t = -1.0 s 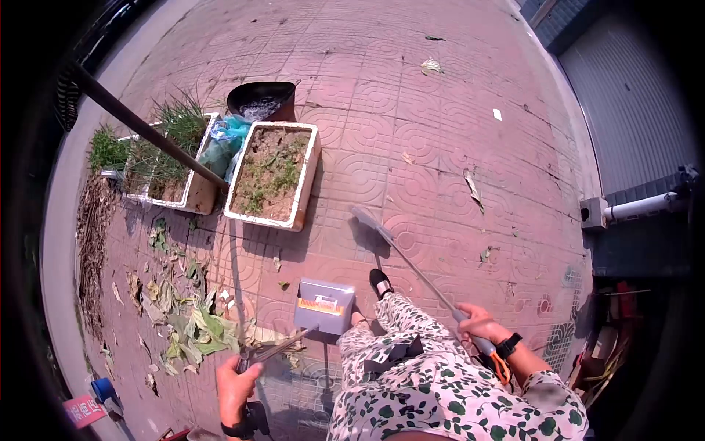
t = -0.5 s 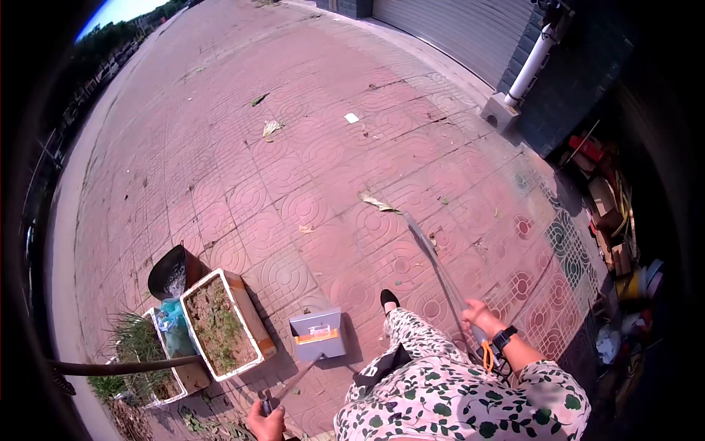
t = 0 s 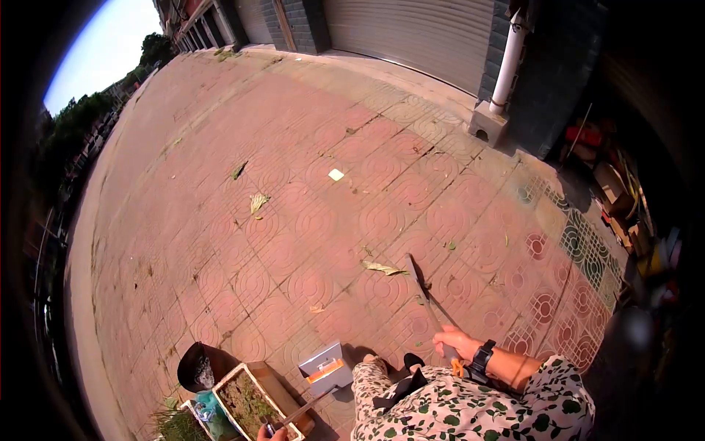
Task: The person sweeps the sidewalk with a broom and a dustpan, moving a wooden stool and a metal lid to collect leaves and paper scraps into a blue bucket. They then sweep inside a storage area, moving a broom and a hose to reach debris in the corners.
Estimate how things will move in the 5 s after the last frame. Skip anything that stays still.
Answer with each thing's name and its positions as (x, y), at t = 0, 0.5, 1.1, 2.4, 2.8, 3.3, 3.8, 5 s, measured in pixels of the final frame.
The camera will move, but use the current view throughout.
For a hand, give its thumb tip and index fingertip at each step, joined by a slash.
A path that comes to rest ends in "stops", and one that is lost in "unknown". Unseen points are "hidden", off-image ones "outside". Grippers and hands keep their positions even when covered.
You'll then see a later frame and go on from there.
grey long-handled broom: (432, 314) (345, 211) (347, 146) (281, 113) (263, 105) (244, 118) (256, 122) (262, 109)
grey dustpan with orange label: (326, 369) (289, 266) (283, 174) (258, 129) (252, 127) (247, 134) (234, 137) (255, 123)
broad pale cabbage leaf: (258, 203) (258, 203) (258, 203) (258, 203) (258, 203) (258, 203) (275, 202) (300, 185)
dark green leaf: (239, 170) (239, 170) (239, 170) (239, 170) (239, 170) (228, 150) (215, 130) (236, 124)
white paper scrap: (336, 174) (336, 174) (336, 174) (336, 174) (336, 174) (336, 174) (279, 192) (289, 198)
left hand: (285, 419)/(279, 418) (239, 305)/(235, 306) (246, 204)/(243, 205) (240, 143)/(239, 144) (243, 134)/(240, 137) (241, 140)/(239, 144) (233, 139)/(231, 146) (268, 114)/(266, 119)
right hand: (434, 333)/(434, 332) (370, 246)/(374, 234) (345, 156)/(352, 157) (299, 105)/(299, 111) (279, 102)/(278, 104) (253, 119)/(253, 118) (270, 99)/(266, 109) (275, 88)/(270, 97)

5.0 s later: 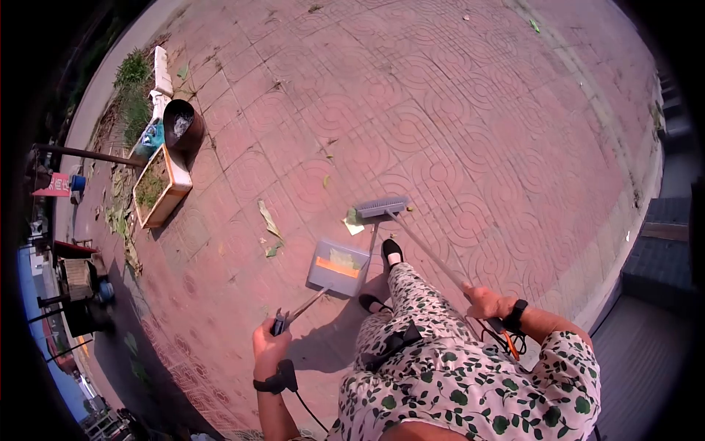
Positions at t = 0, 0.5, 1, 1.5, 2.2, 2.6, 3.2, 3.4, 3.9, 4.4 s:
grey long-handled broom: (434, 258) (401, 303) (302, 246) (302, 277) (318, 242) (349, 249) (325, 329) (319, 344) (345, 388) (295, 365)
grey dustpan with orange label: (337, 269) (311, 312) (273, 327) (254, 318) (271, 329) (308, 374) (326, 403) (327, 409) (323, 419) (275, 409)
long wilted pale leaf: (268, 217) (268, 217) (268, 217) (277, 245) (293, 287) (292, 297) (292, 297) (294, 304) hidden hidden
broad pale cabbage leaf: (343, 259) (335, 266) (304, 285) hidden hidden hidden hidden hidden hidden hidden
dark green leaf: (354, 216) (313, 300) (260, 315) (248, 306) hidden hidden hidden hidden hidden hidden
left hand: (288, 330)/(287, 319) (286, 366)/(281, 353) (272, 388)/(270, 388) (247, 377)/(244, 375) (302, 409)/(295, 403) (331, 435)/(323, 429) (338, 435)/(333, 432) (344, 437)/(338, 432) (343, 438)/(333, 432) (302, 440)/(297, 436)
right hand: (470, 307)/(464, 282) (453, 345)/(443, 319) (333, 276)/(334, 266) (347, 283)/(336, 276) (376, 268)/(363, 247) (382, 270)/(383, 263) (374, 339)/(361, 325) (357, 349)/(352, 339) (396, 390)/(384, 378) (334, 349)/(322, 352)

